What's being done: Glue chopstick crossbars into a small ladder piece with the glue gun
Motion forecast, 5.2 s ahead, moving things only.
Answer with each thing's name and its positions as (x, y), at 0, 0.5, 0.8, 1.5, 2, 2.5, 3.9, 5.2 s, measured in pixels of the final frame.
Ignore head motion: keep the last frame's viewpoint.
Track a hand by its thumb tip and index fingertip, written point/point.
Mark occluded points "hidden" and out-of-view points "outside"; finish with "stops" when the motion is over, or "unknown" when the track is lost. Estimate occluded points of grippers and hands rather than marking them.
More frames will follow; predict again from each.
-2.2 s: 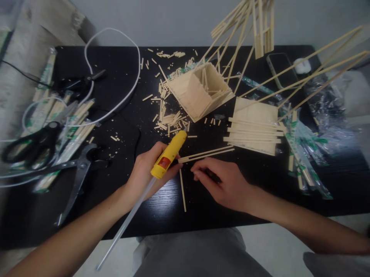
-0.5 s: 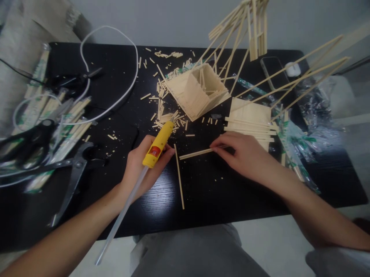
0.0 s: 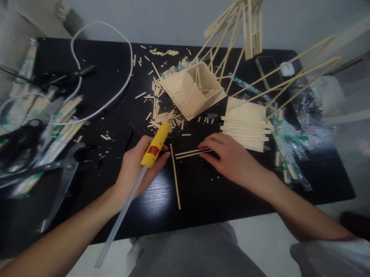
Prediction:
yellow hot glue gun: (156, 145) (158, 144) (158, 144) (158, 145) (162, 149) (165, 152) stops
short chopstick offcut: (186, 135) (186, 135) (187, 136) (186, 151) (183, 157) hidden hidden hidden
left hand: (167, 153)/(161, 149) (169, 153)/(162, 149) (168, 152)/(159, 149) (167, 154)/(160, 150) (172, 159)/(165, 153) (175, 161)/(169, 154) (172, 164)/(165, 155) (173, 164)/(165, 157)
right hand: (200, 151)/(197, 150) (197, 143)/(193, 143) (191, 133)/(188, 137) (184, 150)/(183, 152) (187, 156)/(183, 156) (188, 156)/(185, 158) (188, 157)/(185, 158) (190, 157)/(187, 160)

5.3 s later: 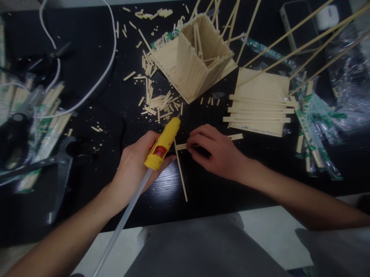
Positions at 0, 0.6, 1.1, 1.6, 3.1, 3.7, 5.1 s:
yellow hot glue gun: (162, 144) (163, 143) (164, 144) (165, 143) (143, 149) (149, 149) (144, 150)
left hand: (173, 154)/(163, 146) (173, 155)/(164, 146) (172, 155)/(166, 146) (172, 155)/(166, 145) (154, 159)/(144, 155) (161, 158)/(151, 156) (157, 157)/(142, 160)

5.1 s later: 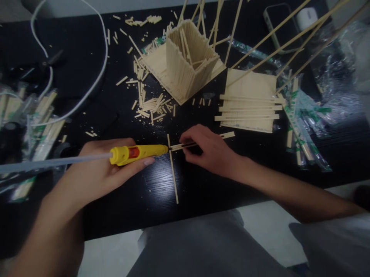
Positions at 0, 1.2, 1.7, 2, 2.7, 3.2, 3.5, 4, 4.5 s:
yellow hot glue gun: (138, 152) (146, 153) (151, 155) (148, 155) (143, 152) (146, 154) (149, 153) (141, 152) (139, 154)
left hand: (151, 159)/(136, 162) (156, 160)/(141, 165) (163, 161)/(143, 166) (159, 161)/(141, 166) (154, 158)/(136, 163) (159, 159)/(141, 165) (162, 158)/(144, 165) (152, 159)/(138, 165) (151, 159)/(141, 164)

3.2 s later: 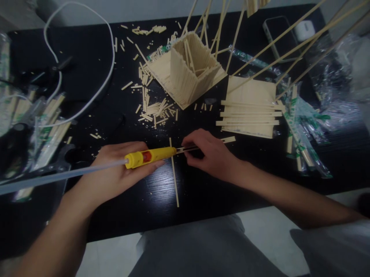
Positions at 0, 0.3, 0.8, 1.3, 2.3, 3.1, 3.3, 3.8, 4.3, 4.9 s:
yellow hot glue gun: (150, 156) (152, 156) (144, 154) (143, 156) (148, 155) (145, 142) (147, 144) (153, 148) (161, 151) (153, 148)
left hand: (162, 161)/(144, 167) (164, 160)/(147, 167) (155, 162)/(141, 167) (154, 162)/(144, 166) (158, 162)/(142, 168) (145, 149)/(139, 139) (145, 153)/(138, 142) (150, 157)/(142, 147) (167, 160)/(150, 152) (171, 163)/(160, 146)
right hand: (189, 151)/(183, 149) (189, 151)/(183, 150) (189, 150)/(184, 150) (189, 150)/(184, 150) (189, 150)/(184, 150) (187, 150)/(180, 150) (187, 152)/(179, 152) (181, 150)/(178, 152) stops

